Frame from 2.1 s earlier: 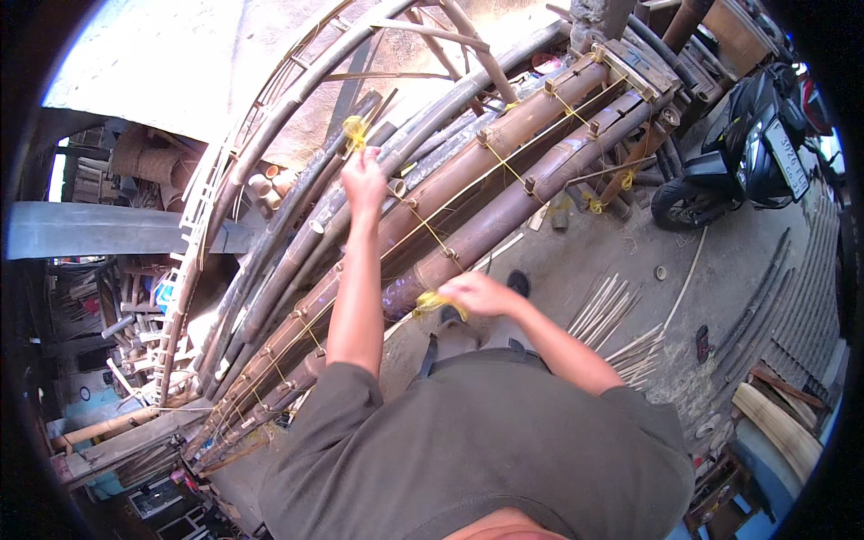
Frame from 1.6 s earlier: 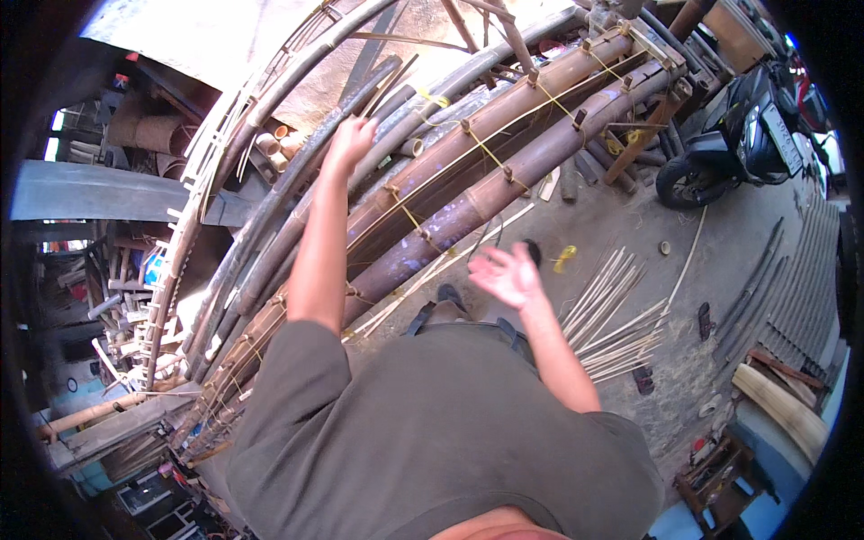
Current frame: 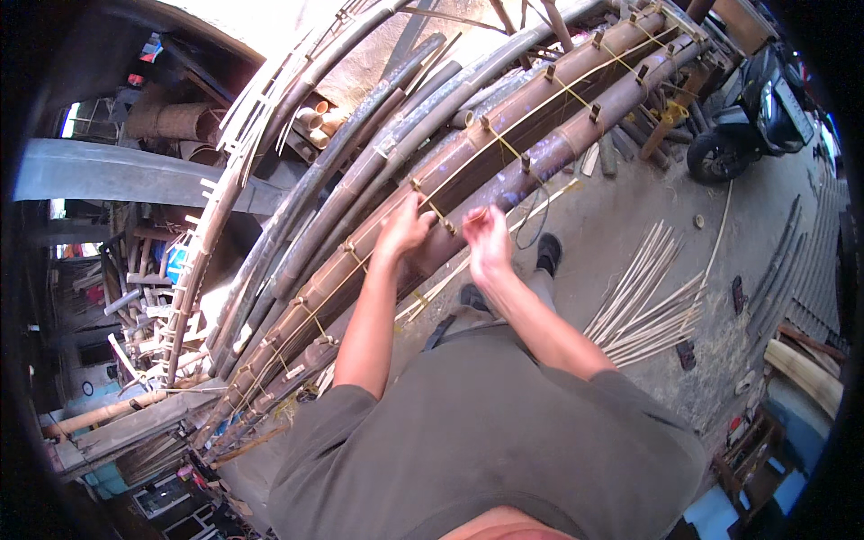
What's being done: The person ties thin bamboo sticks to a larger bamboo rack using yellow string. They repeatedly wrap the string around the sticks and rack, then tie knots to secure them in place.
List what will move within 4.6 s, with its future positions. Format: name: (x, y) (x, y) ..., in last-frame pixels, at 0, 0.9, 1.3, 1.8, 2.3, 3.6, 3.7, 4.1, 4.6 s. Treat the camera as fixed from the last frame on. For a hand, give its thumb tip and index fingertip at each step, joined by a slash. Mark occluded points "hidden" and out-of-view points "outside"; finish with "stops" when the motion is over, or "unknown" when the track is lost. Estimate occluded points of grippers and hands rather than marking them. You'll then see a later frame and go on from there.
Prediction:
yellow string bundle: hidden (482, 216) (444, 215) (404, 178) (403, 243) hidden hidden (377, 199) hidden
yellow string bundle: hidden hidden hidden hidden hidden hidden hidden (318, 299) (303, 238)
left hand: (428, 209)/(422, 204) (414, 175)/(418, 168) (395, 155)/(398, 151) (399, 180)/(391, 160) (393, 207)/(396, 194) (360, 263)/(358, 252) (375, 264)/(368, 255) (370, 253)/(373, 245) (334, 209)/(345, 208)
right hand: (492, 207)/(480, 213) (501, 229)/(492, 236) (476, 245)/(465, 250) (433, 207)/(436, 210) (409, 222)/(423, 221) (406, 300)/(397, 308) (412, 273)/(402, 280) (318, 233)/(339, 235) (381, 333)/(401, 334)

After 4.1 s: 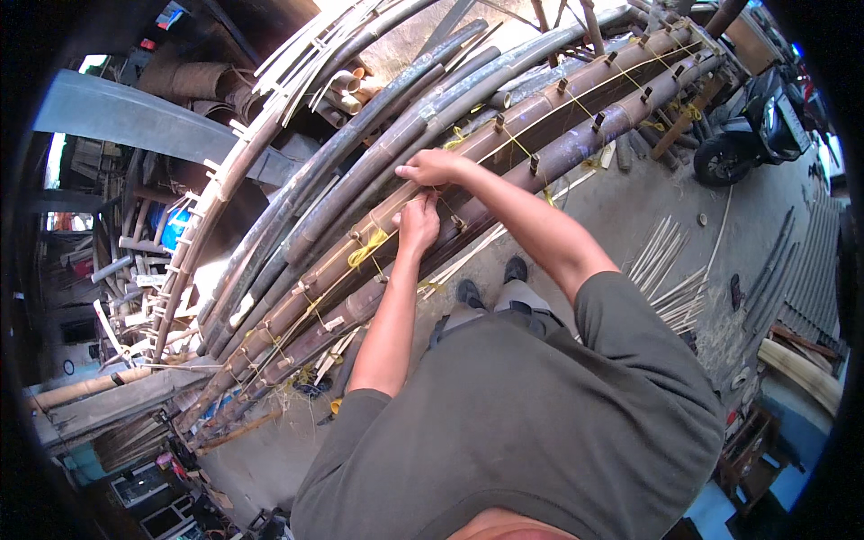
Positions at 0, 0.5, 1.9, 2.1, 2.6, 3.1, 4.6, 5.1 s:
yellow string bundle: (367, 247) (362, 175) hidden hidden hidden hidden hidden hidden
yellow string bundle: hidden (460, 291) (532, 212) (532, 212) hidden hidden hidden hidden
yellow string bundle: hidden hidden (370, 335) (382, 349) hidden hidden hidden hidden
yellow string bundle: hidden hidden hidden hidden hidden hidden (259, 349) (267, 312)
left hand: (433, 197)/(433, 193) (402, 147)/(410, 150) (348, 231)/(358, 232) (336, 195)/(341, 195) (323, 307)/(322, 299) (317, 302)/(324, 299) (288, 340)/(295, 334) (256, 301)/(267, 302)
right hand: (390, 164)/(406, 174) (445, 279)/(464, 282) (376, 323)/(394, 325) (386, 329)/(399, 324) (354, 328)/(347, 327) (266, 314)/(283, 311) (245, 322)/(263, 320) (296, 395)/(310, 394)

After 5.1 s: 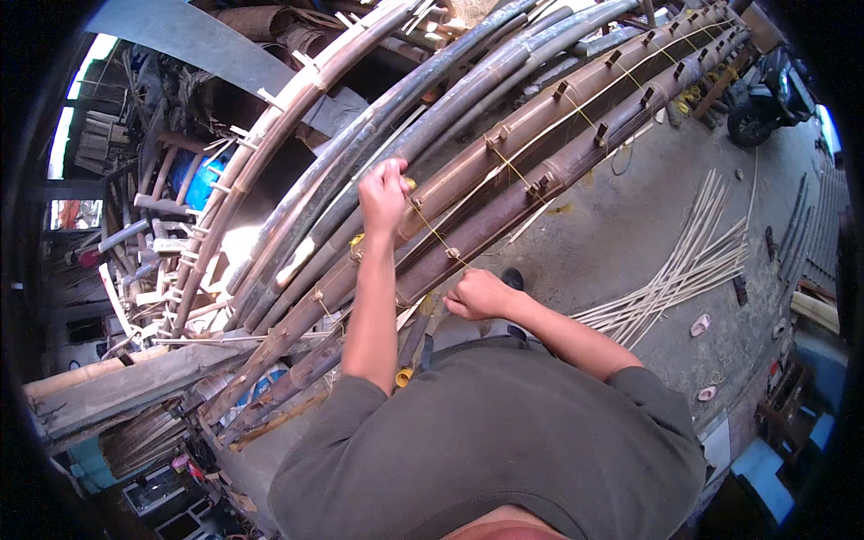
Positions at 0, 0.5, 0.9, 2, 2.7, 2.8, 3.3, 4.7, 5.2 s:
thin bamboo stick: hidden hidden hidden hidden hidden hidden hidden (650, 302) (744, 259)
yellow string bundle: hidden (362, 235) (340, 294) hidden hidden hidden hidden hidden hidden
yellow string bundle: hidden hidden hidden hidden (334, 354) (346, 418) (381, 366) hidden hidden
left hand: (395, 165)/(408, 170) (359, 236)/(359, 239) (383, 277)/(381, 270) (324, 286)/(327, 287) (344, 316)/(348, 313) (345, 317)/(348, 314) (313, 245)/(317, 244) (608, 338)/(609, 325) (622, 301)/(614, 295)
right hand: (446, 302)/(464, 301) (413, 331)/(406, 322) (319, 262)/(337, 250) (367, 349)/(360, 351) (290, 348)/(310, 358) (345, 401)/(363, 402) (387, 356)/(394, 365) (633, 318)/(634, 320) (720, 294)/(718, 294)

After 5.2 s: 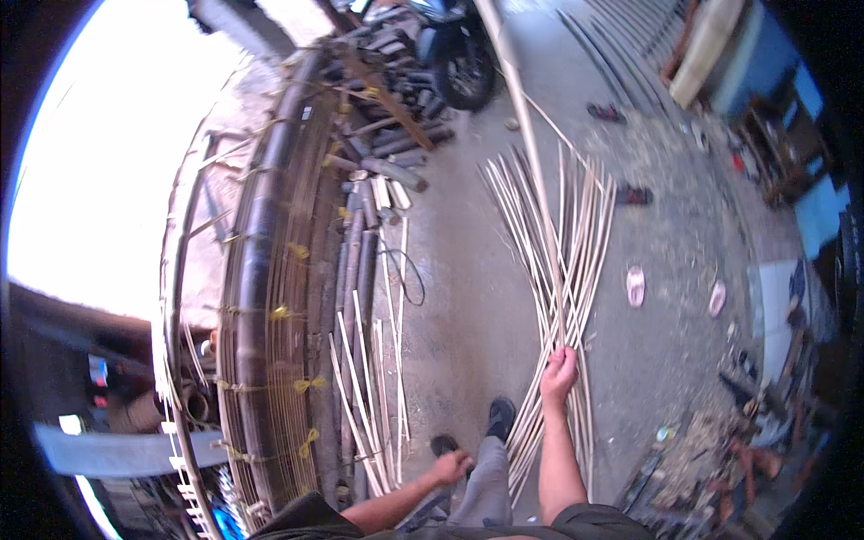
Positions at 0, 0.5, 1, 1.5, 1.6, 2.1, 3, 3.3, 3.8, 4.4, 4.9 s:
thin bamboo stick: (553, 263) (246, 312) (244, 318) (222, 230) (221, 221) (246, 183) (243, 162) (250, 153) (256, 153) (351, 361) (351, 361)
yellow string bundle: hidden hidden hidden hidden hidden hidden hidden hidden (198, 124) (302, 98) hidden
left hand: (472, 458)/(469, 452) (266, 440)/(279, 437) (234, 475)/(243, 483) (219, 224)/(214, 223) (241, 150)/(235, 147) (269, 113)/(267, 118) (274, 111)/(276, 114) (280, 106)/(282, 111) (288, 102)/(288, 107) (260, 94)/(267, 93) (294, 82)/(294, 89)
right hand: (559, 349)/(560, 347) (240, 337)/(239, 340) (286, 381)/(295, 381) (427, 182)/(429, 189) (428, 152)/(431, 157) (342, 93)/(341, 100) (307, 71)/(310, 78) (310, 96)/(313, 101) (245, 103)/(254, 108) (303, 91)/(316, 90) (334, 56)/(332, 61)

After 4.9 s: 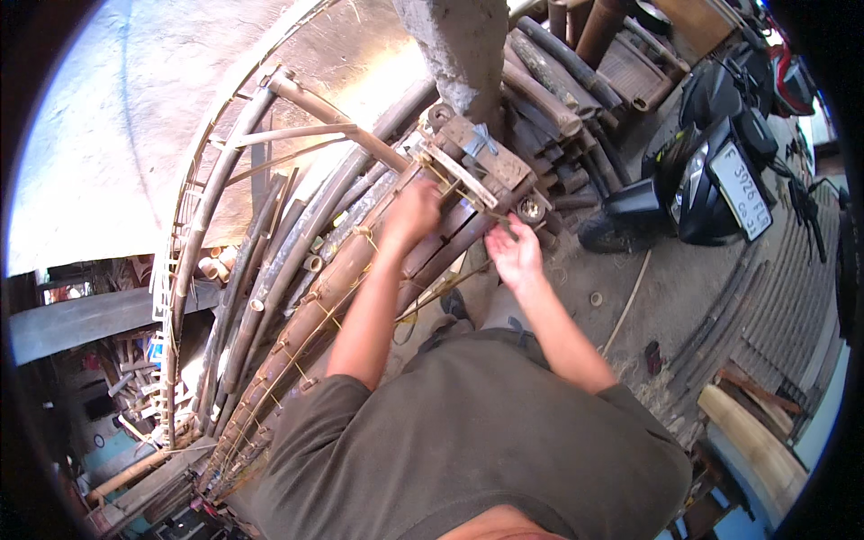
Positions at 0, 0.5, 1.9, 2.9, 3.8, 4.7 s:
yellow string bundle: hidden hidden (404, 300) (434, 311) hidden hidden
left hand: (427, 192)/(421, 191) (450, 192)/(449, 192) (347, 308)/(339, 297) (290, 276)/(289, 269) (298, 349)/(302, 345) (284, 380)/(276, 370)
right hand: (508, 229)/(501, 225) (382, 162)/(395, 156) (322, 326)/(319, 334) (351, 395)/(347, 386) (315, 408)/(327, 402) (264, 401)/(261, 402)

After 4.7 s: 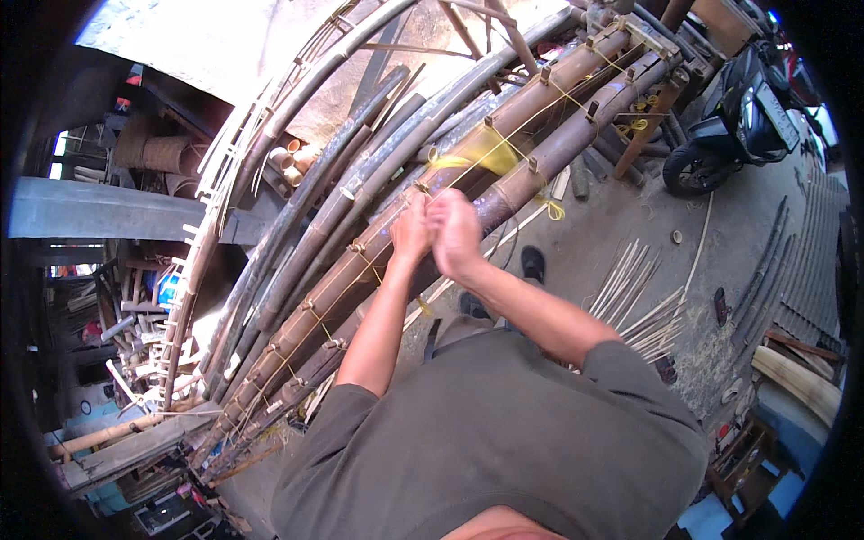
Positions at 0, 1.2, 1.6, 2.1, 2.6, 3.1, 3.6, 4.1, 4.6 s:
yellow string bundle: (445, 161) (387, 176) hidden hidden hidden hidden hidden hidden hidden
yellow string bundle: hidden hidden (310, 274) (391, 296) (364, 218) (364, 218) hidden hidden hidden
yellow string bundle: hidden hidden hidden hidden hidden (242, 335) (337, 388) hidden hidden
left hand: (432, 215)/(420, 203) (357, 209)/(358, 213) (374, 256)/(375, 251) (356, 249)/(366, 249) (332, 227)/(332, 221) (329, 308)/(333, 303) (306, 298)/(317, 299) (276, 296)/(279, 288) (294, 348)/(299, 343)
right hand: (434, 200)/(422, 208) (409, 321)/(400, 318) (323, 253)/(347, 243) (377, 341)/(399, 341) (369, 372)/(362, 359) (284, 294)/(302, 284) (333, 379)/(351, 377) (316, 403)/(317, 395) (258, 332)/(275, 323)

